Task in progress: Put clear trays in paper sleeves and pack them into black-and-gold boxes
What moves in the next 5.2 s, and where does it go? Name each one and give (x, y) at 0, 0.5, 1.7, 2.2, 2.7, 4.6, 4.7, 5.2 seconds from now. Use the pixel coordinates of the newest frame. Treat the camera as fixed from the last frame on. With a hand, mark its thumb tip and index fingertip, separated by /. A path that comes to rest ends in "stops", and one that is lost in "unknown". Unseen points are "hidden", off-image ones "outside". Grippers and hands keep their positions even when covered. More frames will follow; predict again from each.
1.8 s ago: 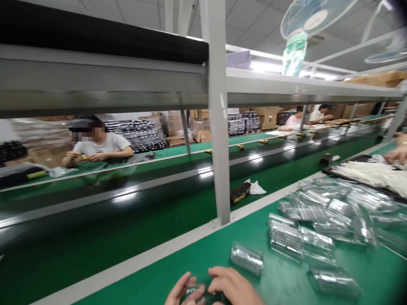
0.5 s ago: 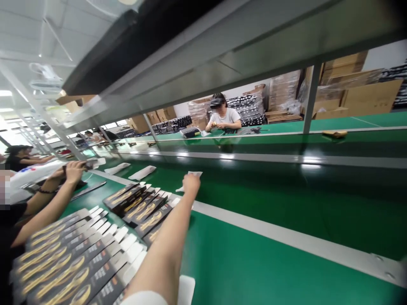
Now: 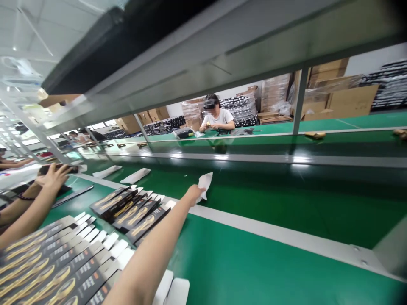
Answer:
white paper sleeve with product: (204, 185) (295, 214) outside outside outside outside outside outside
left hand: (207, 184)/(206, 186) (306, 225)/(305, 224) outside unknown

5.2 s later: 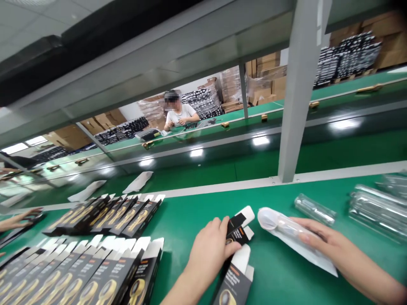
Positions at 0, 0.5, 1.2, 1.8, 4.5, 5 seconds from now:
white paper sleeve with product: (294, 237) (293, 241) (286, 250) (280, 257) (268, 163) (268, 163)
black-and-gold box: (234, 231) (242, 238) (251, 249) (251, 244) (245, 166) (245, 166)
white paper sleeve with product: (138, 182) (138, 182) (138, 182) (138, 182) (181, 177) (211, 204)
left hand: (238, 246)/(229, 220) (248, 261)/(239, 227) (255, 271)/(244, 234) (254, 263)/(245, 232) (187, 176)/(184, 177) (223, 204)/(225, 191)
right hand: (298, 230)/(287, 219) (292, 237)/(279, 230) unknown

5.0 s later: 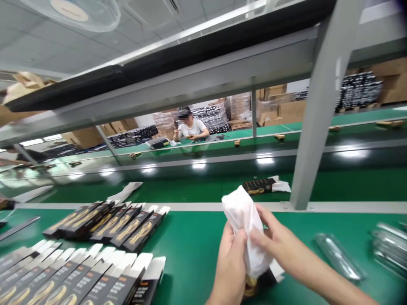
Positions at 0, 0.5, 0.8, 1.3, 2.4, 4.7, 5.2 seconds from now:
white paper sleeve with product: (247, 227) (230, 261) (221, 260) (252, 259) (325, 276) (256, 184) (256, 184)
clear plastic tray: hidden (283, 238) (283, 237) (263, 255) (331, 270) hidden hidden
black-and-gold box: (262, 280) (262, 280) (262, 280) (262, 280) (271, 291) (235, 183) (235, 183)
white paper sleeve with product: (125, 191) (125, 191) (125, 191) (125, 191) (125, 191) (125, 191) (179, 183)
left hand: (242, 227)/(241, 213) (231, 241)/(236, 239) (216, 235)/(219, 239) (246, 249)/(248, 237) outside/(256, 269) (196, 182)/(191, 177) (180, 190)/(177, 191)
right hand: (253, 230)/(249, 205) outside/(246, 280) (292, 264)/(279, 257) (277, 276)/(263, 254) (345, 278)/(325, 259) unknown

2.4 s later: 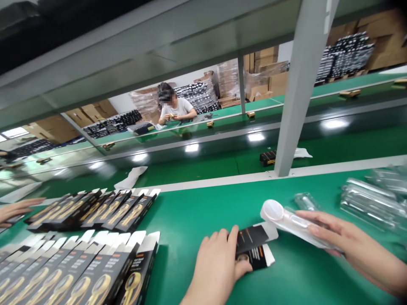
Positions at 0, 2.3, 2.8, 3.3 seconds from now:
white paper sleeve with product: (296, 225) (241, 158) stops
black-and-gold box: (249, 244) (263, 159) stops
white paper sleeve with product: (130, 177) (130, 177) (160, 164) (213, 190)
left hand: (251, 260)/(239, 229) (182, 163)/(176, 159) (167, 172)/(165, 174) (226, 207)/(224, 187)

